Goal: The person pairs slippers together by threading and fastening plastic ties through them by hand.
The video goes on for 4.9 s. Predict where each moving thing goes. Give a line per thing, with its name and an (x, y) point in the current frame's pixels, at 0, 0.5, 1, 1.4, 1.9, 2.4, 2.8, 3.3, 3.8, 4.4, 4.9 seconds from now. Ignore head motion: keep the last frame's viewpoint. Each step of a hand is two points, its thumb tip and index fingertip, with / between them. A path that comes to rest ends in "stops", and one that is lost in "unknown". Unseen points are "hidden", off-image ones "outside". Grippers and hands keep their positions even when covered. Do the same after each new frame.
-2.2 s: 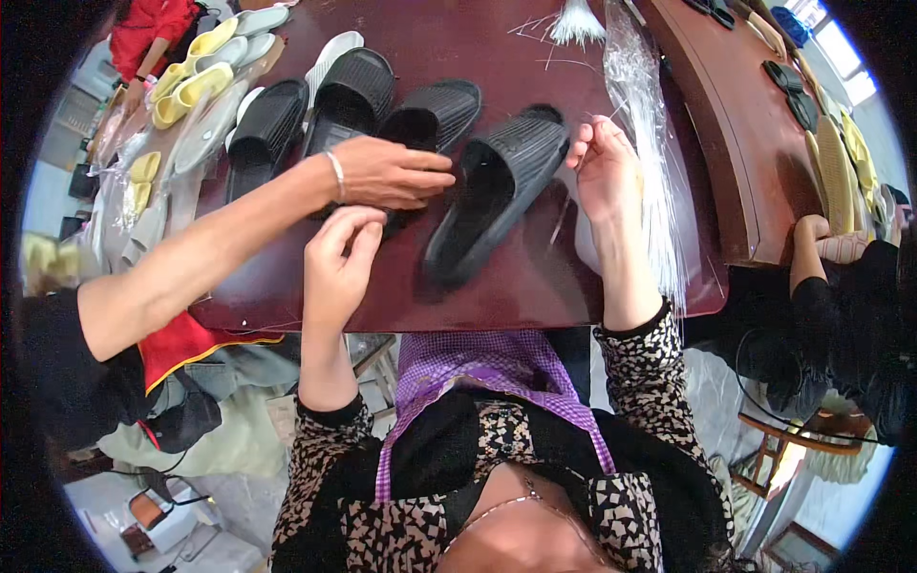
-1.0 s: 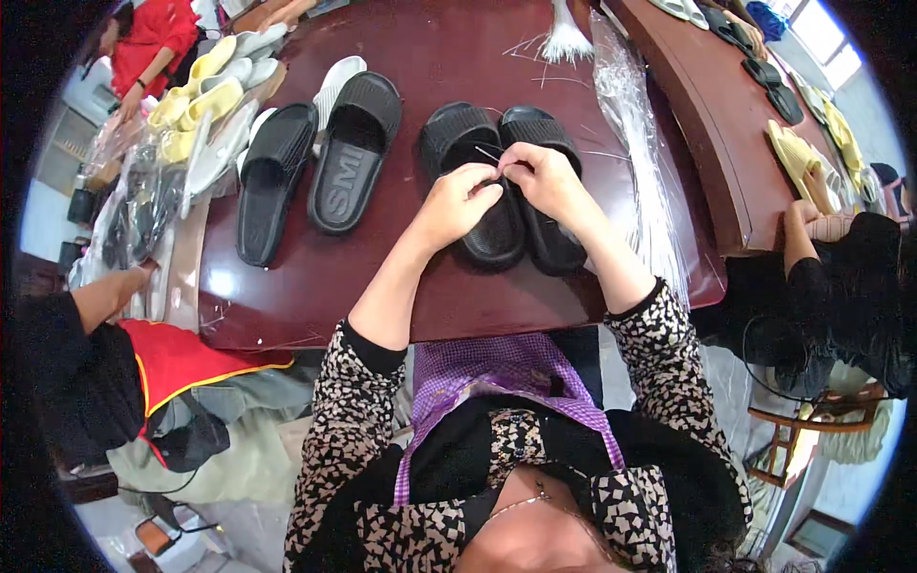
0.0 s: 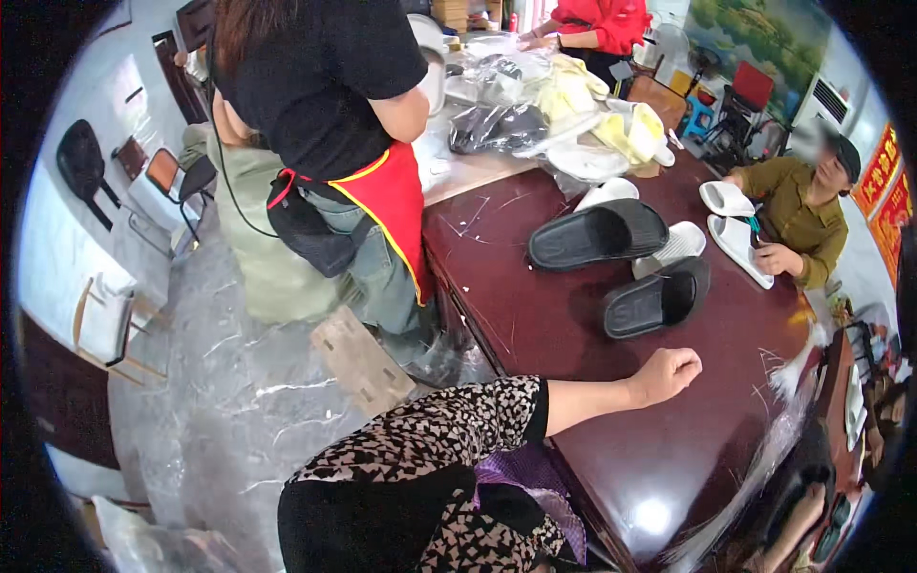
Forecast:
black slipper: (747, 465) (790, 522) (790, 522) (790, 522) (790, 522) (790, 522) (790, 522) hidden hidden hidden hidden
black slipper: (596, 235) (596, 235) (598, 226) (634, 243) (691, 396) (683, 409) (696, 416) (790, 492) (791, 530) stops
black slipper: (655, 298) (655, 298) (655, 298) (664, 298) (689, 446) (687, 459) (708, 453) (792, 507) (796, 516) (806, 534) (806, 534)
thin plastic tie: hidden hidden hidden (763, 503) hidden hidden hidden hidden hidden (831, 474) hidden
left hand: (690, 362)/(690, 365) (682, 340)/(681, 335) (628, 261)/(610, 233) (667, 272)/(661, 246) (708, 413)/(707, 392) (688, 372)/(697, 359) (680, 363)/(683, 355) (679, 367)/(682, 358) (676, 367)/(680, 357) (685, 375)/(691, 367) (685, 379)/(689, 374)
right hand: (810, 481)/(811, 478) (812, 519)/(820, 513) (807, 534)/(806, 527) (748, 511)/(746, 508) (722, 456)/(719, 452) (697, 425)/(703, 435) (712, 414)/(711, 424) (800, 494)/(800, 499) (831, 494)/(831, 485) (812, 481)/(803, 484) (809, 492)/(808, 492)

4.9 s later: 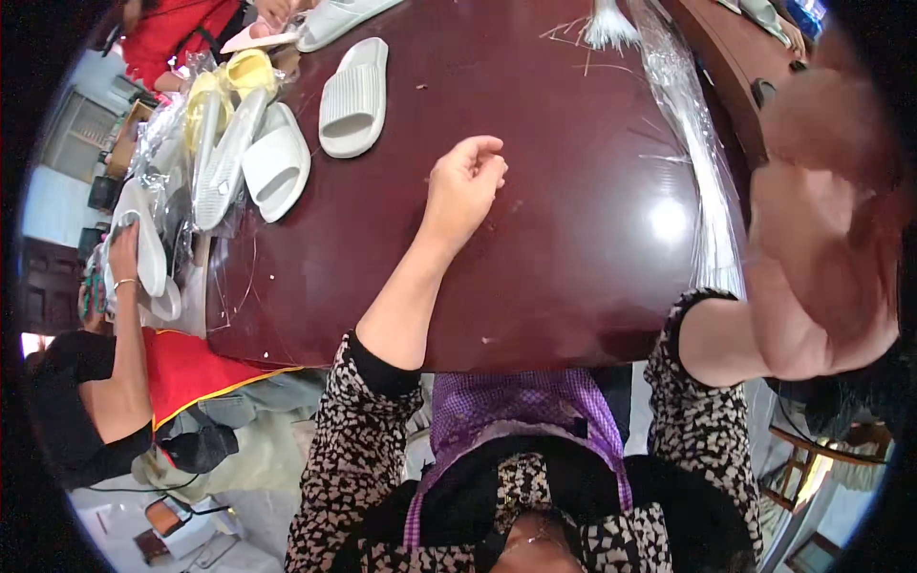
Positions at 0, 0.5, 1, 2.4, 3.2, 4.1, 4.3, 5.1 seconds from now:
light grey slipper: hidden hidden (146, 309) (146, 309) (146, 309) (393, 250) (401, 247) (498, 198)
thin plastic tie: hidden hidden hidden outside (617, 126) (621, 138) (618, 136) (603, 150)
left hand: (501, 164)/(504, 152) (511, 167)/(509, 152) (517, 168)/(513, 154) (510, 192)/(515, 176) (424, 335)/(424, 321) (381, 331)/(367, 311) (416, 307)/(402, 286) (536, 172)/(520, 167)
right hand: (843, 142)/(851, 153) (831, 162)/(837, 168) unknown

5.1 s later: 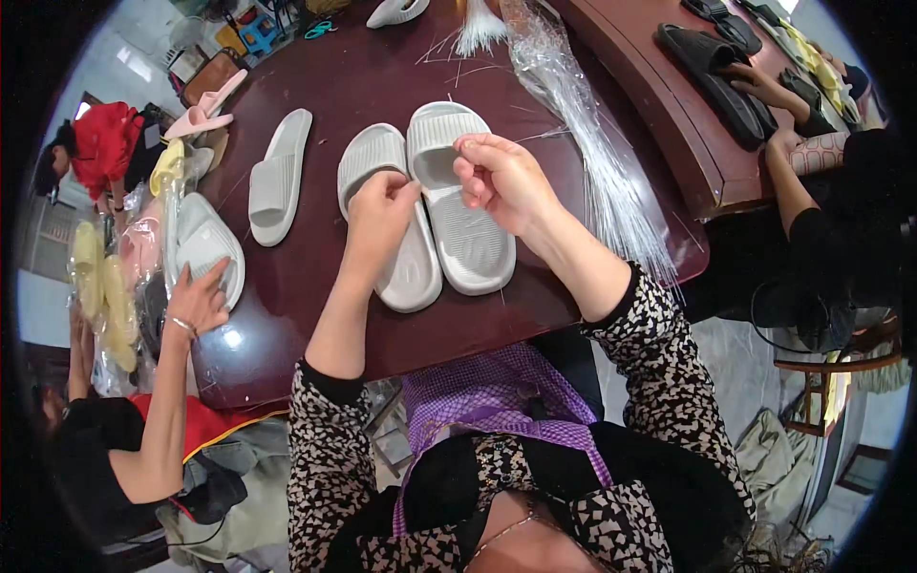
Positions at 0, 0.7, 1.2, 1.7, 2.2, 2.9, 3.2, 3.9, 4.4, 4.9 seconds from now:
light grey slipper: (388, 218) (384, 213) (384, 213) (384, 213) (387, 219) (361, 250) (406, 255) (426, 238) (412, 242) (422, 277)
thin plastic tie: (456, 149) (469, 172) (454, 218) (456, 201) (475, 156) (413, 83) (352, 141) (365, 144) (361, 106) (344, 152)
left hand: (414, 186)/(405, 187) (432, 249)/(436, 247) (436, 287)/(435, 278) (426, 224)/(422, 224) (415, 193)/(415, 190) (404, 214)/(408, 213) (439, 222)/(444, 217) (448, 211)/(453, 206) (426, 193)/(426, 183) (353, 172)/(358, 167)
right hand: (466, 143)/(457, 146) (508, 107)/(496, 105) (473, 173)/(474, 174) (475, 172)/(482, 169) (505, 125)/(509, 125) (437, 84)/(449, 90) (373, 135)/(376, 133) (379, 140)/(380, 140) (373, 108)/(374, 110) (353, 151)/(353, 155)

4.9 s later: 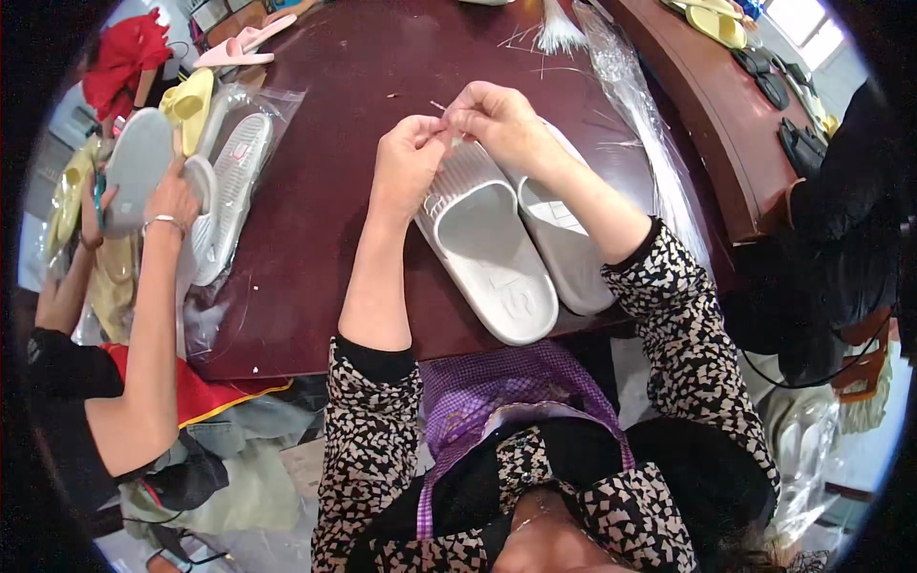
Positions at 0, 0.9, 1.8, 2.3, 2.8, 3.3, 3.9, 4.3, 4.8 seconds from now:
light grey slipper: (480, 241) (480, 241) (480, 241) (480, 241) (480, 241) (480, 241) (487, 244) (550, 191) (697, 105)
light grey slipper: (566, 229) (566, 229) (566, 229) (566, 229) (566, 229) (566, 229) (563, 211) (616, 170) (741, 131)
thin plastic tie: (444, 113) (457, 138) (460, 140) (465, 137) hidden hidden hidden hidden hidden
left hand: (449, 133)/(451, 129) (444, 134)/(448, 134) (450, 138)/(454, 138) (455, 141)/(460, 137) (426, 129)/(424, 121) (424, 125)/(420, 117) (410, 136)/(405, 128) (386, 145)/(383, 136) (389, 154)/(388, 144)
right hand: (455, 114)/(453, 118) (474, 142)/(471, 143) (477, 143)/(473, 143) (481, 137)/(474, 136) (713, 168)/(634, 65) (797, 223)/(687, 82) (522, 232)/(513, 214) (587, 165)/(589, 162) (692, 120)/(692, 113)

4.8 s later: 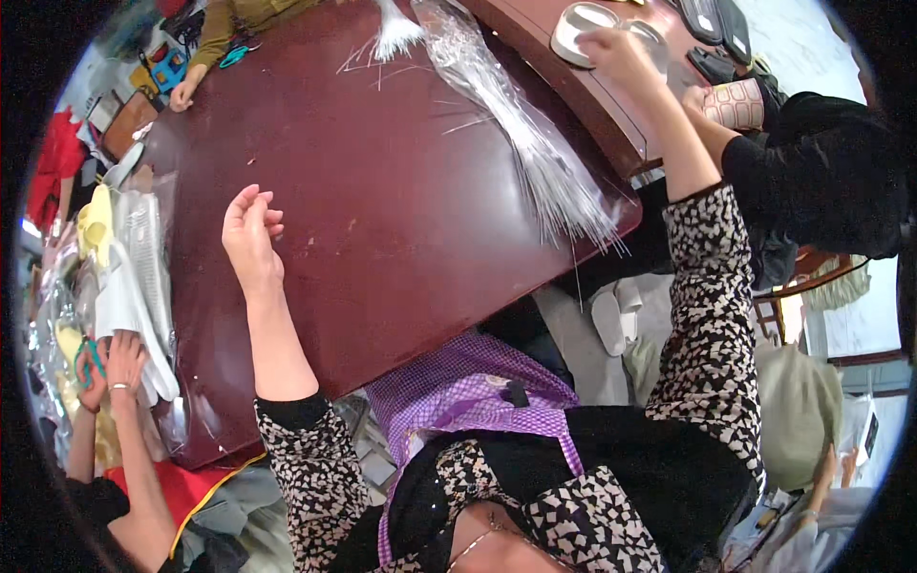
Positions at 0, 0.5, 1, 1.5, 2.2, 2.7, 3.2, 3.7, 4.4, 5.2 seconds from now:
light grey slipper: (585, 34) (586, 9) (586, 9) (586, 9) (586, 9) (586, 9) (586, 9) (586, 9) (586, 9) hidden
thin plastic tie: hidden hidden hidden (561, 112) (664, 172) (516, 98) (409, 202) (392, 162) (417, 161) (400, 158)
left hand: (261, 197)/(258, 188) (268, 181)/(266, 172) (276, 181)/(275, 171) (284, 178)/(281, 168) (307, 149)/(304, 143) (475, 112)/(474, 90) (395, 190)/(391, 169) (394, 210)/(393, 188) (400, 234)/(400, 211) (359, 202)/(359, 175)
right hand: (580, 47)/(578, 41) (568, 125)/(566, 110) (576, 113)/(570, 103) (568, 109)/(564, 101) (667, 124)/(665, 108) (530, 102)/(511, 89) (467, 206)/(457, 217) (419, 128)/(400, 128) (445, 106)/(426, 102) (456, 78)/(445, 72)

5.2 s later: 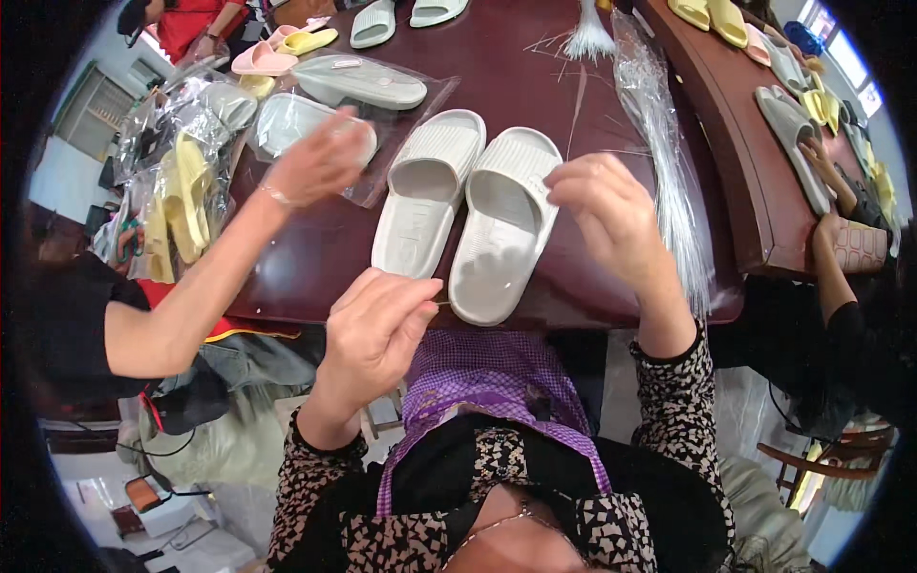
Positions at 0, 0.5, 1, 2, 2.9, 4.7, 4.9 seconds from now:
thin plastic tie: (480, 279) (468, 255) (486, 312) (449, 312) (486, 236) (485, 229) hidden
left hand: (427, 306)/(434, 285) (403, 269)/(407, 256) (438, 314)/(447, 301) (413, 301)/(417, 278) (461, 245)/(465, 234) (453, 235)/(453, 229) (440, 199)/(441, 195)
right hand: (577, 198)/(566, 193) (571, 254)/(552, 250) (561, 283)/(544, 280) (515, 294)/(506, 279) (528, 236)/(518, 222) (540, 228)/(528, 214) (591, 205)/(579, 181)

